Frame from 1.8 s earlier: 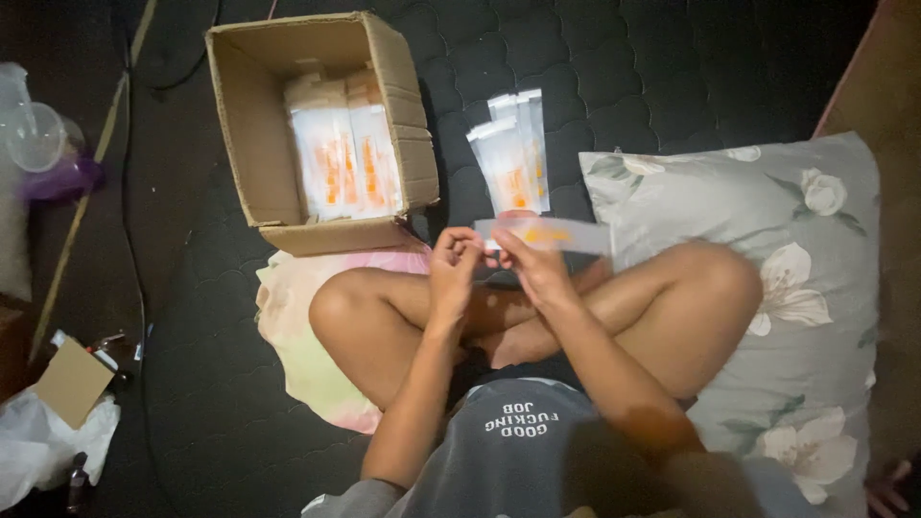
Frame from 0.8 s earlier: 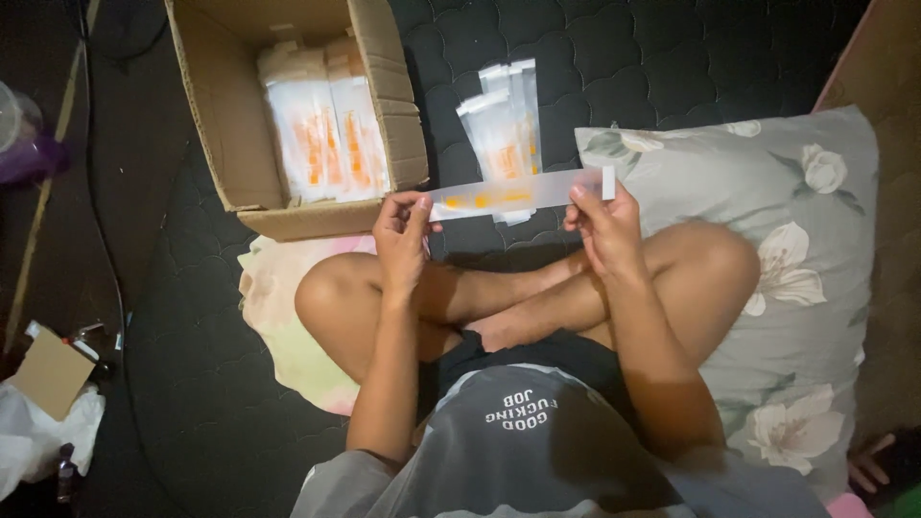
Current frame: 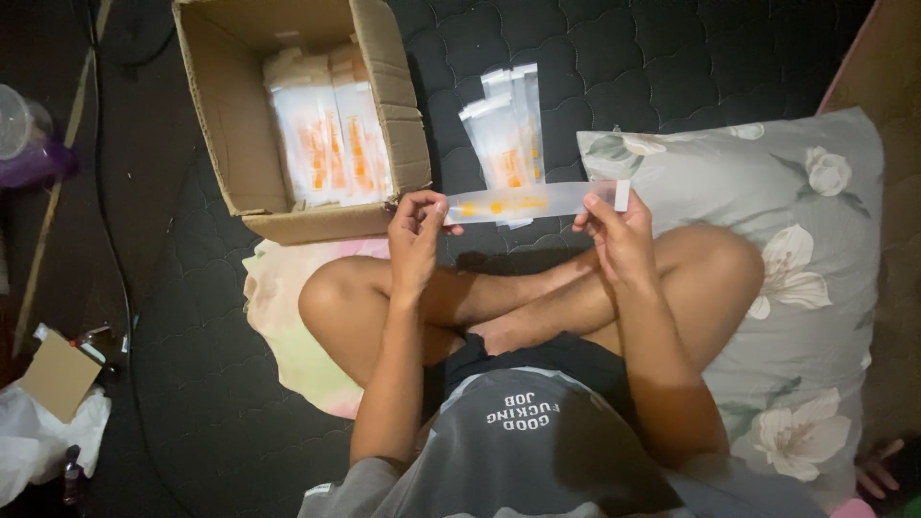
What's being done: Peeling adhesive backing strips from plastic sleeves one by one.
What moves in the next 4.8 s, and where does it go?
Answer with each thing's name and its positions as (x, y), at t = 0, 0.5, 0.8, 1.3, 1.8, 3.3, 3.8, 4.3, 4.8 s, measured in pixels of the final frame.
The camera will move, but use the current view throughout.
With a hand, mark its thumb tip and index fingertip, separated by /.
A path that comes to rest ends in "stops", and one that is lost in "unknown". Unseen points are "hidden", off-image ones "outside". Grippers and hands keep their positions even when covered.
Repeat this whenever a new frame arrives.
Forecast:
translucent plastic sleeve with orange print: (535, 201) (526, 209) (526, 208) (532, 204) (554, 218) (486, 185) (494, 188) stops
left hand: (441, 203)/(441, 196) (435, 205)/(434, 199) (437, 205)/(436, 200) (441, 208)/(441, 205) (485, 258)/(484, 247) (464, 124)/(466, 126) (473, 126)/(475, 128) stops
right hand: (589, 197)/(596, 193) (581, 207)/(584, 204) (582, 205)/(586, 201) (589, 199)/(594, 195) (592, 175)/(596, 170) (508, 261)/(510, 234) (512, 270)/(515, 231) (513, 270)/(514, 231) (506, 268)/(505, 262)

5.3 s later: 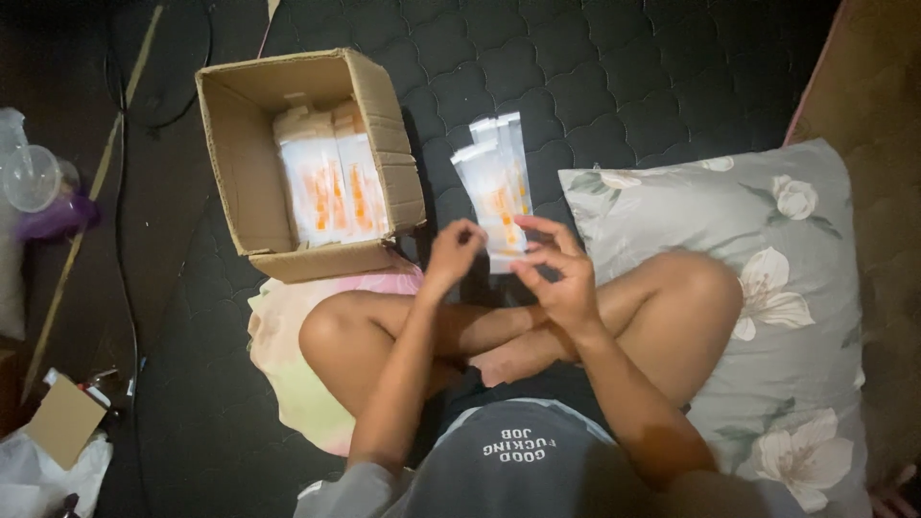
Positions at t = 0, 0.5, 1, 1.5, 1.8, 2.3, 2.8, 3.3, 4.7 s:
translucent plastic sleeve with orange print: (502, 230) (508, 267) (500, 267) (486, 256) (483, 256) (478, 256) (481, 255) (490, 246) (506, 232)
left hand: (483, 236)/(484, 235) (494, 236)/(494, 217) (481, 208)/(487, 209) (471, 173)/(475, 176) (471, 174)/(474, 177) (463, 177)/(466, 178) (466, 176)/(468, 177) (445, 191)/(446, 191) (426, 236)/(426, 232)
right hand: (510, 263)/(511, 265) (513, 240)/(498, 246) (503, 251)/(493, 253) (502, 300)/(497, 303) (500, 300)/(491, 304) (498, 298)/(491, 302) (498, 298)/(491, 302) (522, 301)/(524, 288) (569, 227)/(570, 225)

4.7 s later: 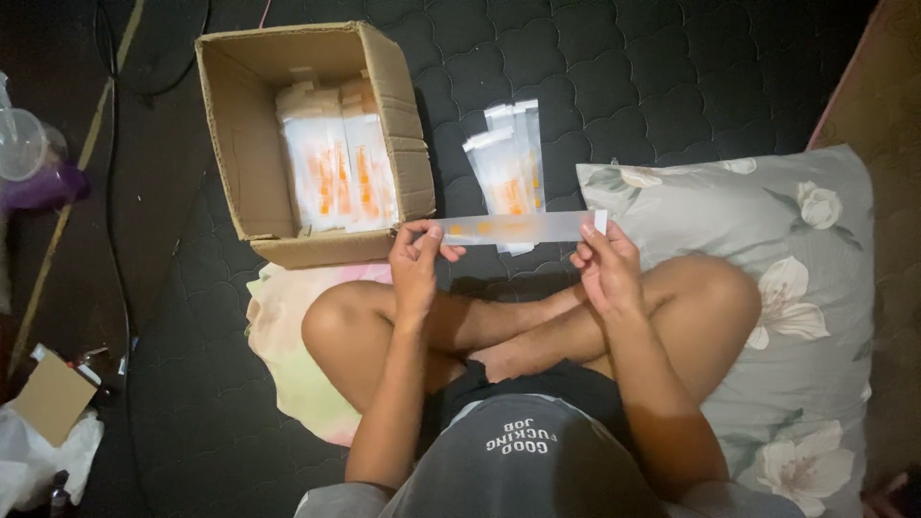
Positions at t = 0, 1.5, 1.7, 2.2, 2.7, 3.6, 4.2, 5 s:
translucent plastic sleeve with orange print: (518, 229) (514, 223) (517, 223) (526, 221) (567, 252) (510, 251) (501, 241) (500, 240)
left hand: (435, 229)/(434, 225) (426, 222)/(425, 218) (428, 222)/(426, 218) (437, 226)/(436, 223) (493, 291)/(503, 278) (484, 187)/(484, 191) (482, 171)/(484, 173) (481, 172)/(483, 174)
right hand: (584, 227)/(585, 225) (584, 223)/(587, 219) (586, 220)/(592, 217) (597, 211)/(601, 209) (591, 198)/(595, 192) (505, 263)/(498, 249) (507, 303)/(504, 279) (501, 313)/(501, 280)

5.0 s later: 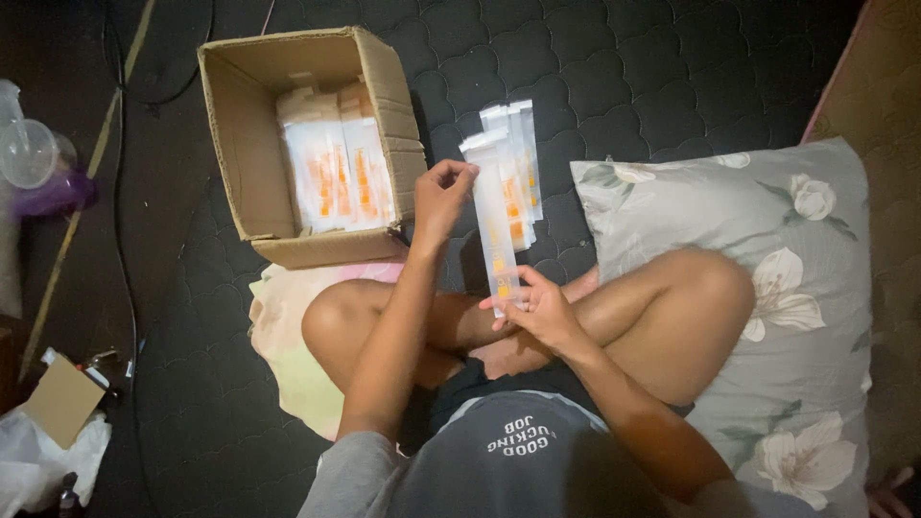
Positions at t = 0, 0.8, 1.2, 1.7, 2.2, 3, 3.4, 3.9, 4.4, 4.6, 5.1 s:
translucent plastic sleeve with orange print: (495, 235) (489, 216) (514, 219) (521, 238) (501, 221) (506, 226) (502, 225) (504, 222) (506, 223) (552, 220) (542, 279)
left hand: (475, 168)/(477, 170) (435, 176)/(436, 179) (448, 219)/(442, 218) (465, 239)/(458, 239) (431, 230)/(428, 229) (431, 233)/(434, 235) (428, 229)/(431, 232) (432, 230)/(435, 232) (435, 229)/(437, 233) (484, 268)/(486, 262) (515, 236)/(519, 225)
right hand: (498, 307)/(498, 274) (535, 269)/(536, 261) (545, 244)/(544, 243) (494, 236)/(498, 232) (557, 220)/(567, 216) (569, 222)/(572, 220) (571, 223)/(574, 218) (578, 220)/(578, 216) (581, 216)/(581, 213) (602, 202)/(601, 198) (539, 232)/(552, 199)

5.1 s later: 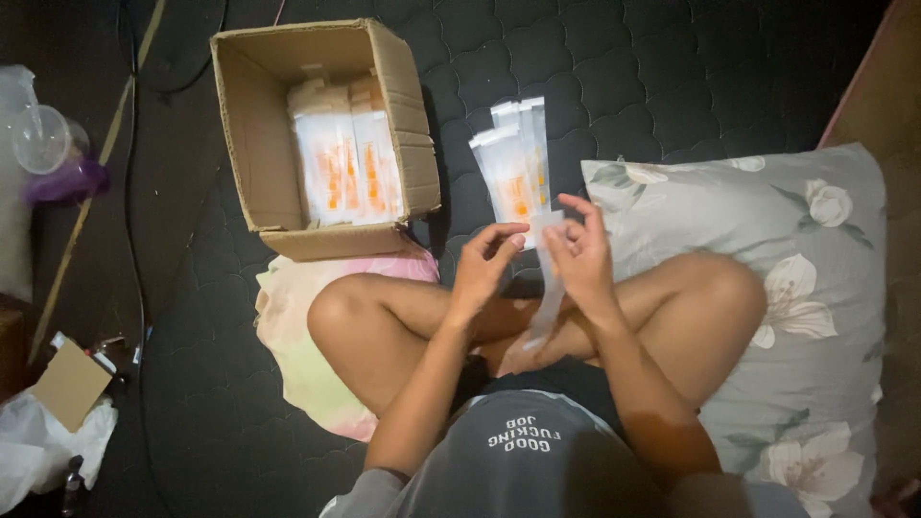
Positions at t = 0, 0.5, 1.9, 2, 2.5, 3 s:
translucent plastic sleeve with orange print: (550, 281) (529, 259) (511, 238) (511, 238) (511, 240) (514, 264)
left hand: (524, 237)/(528, 226) (506, 203)/(507, 204) (489, 168)/(490, 168) (490, 168)/(490, 169) (497, 168)/(496, 167) (492, 210)/(491, 211)
right hand: (548, 233)/(562, 201) (524, 252)/(528, 233) (526, 294)/(535, 254) (526, 294)/(535, 256) (523, 295)/(522, 285) (529, 292)/(537, 298)

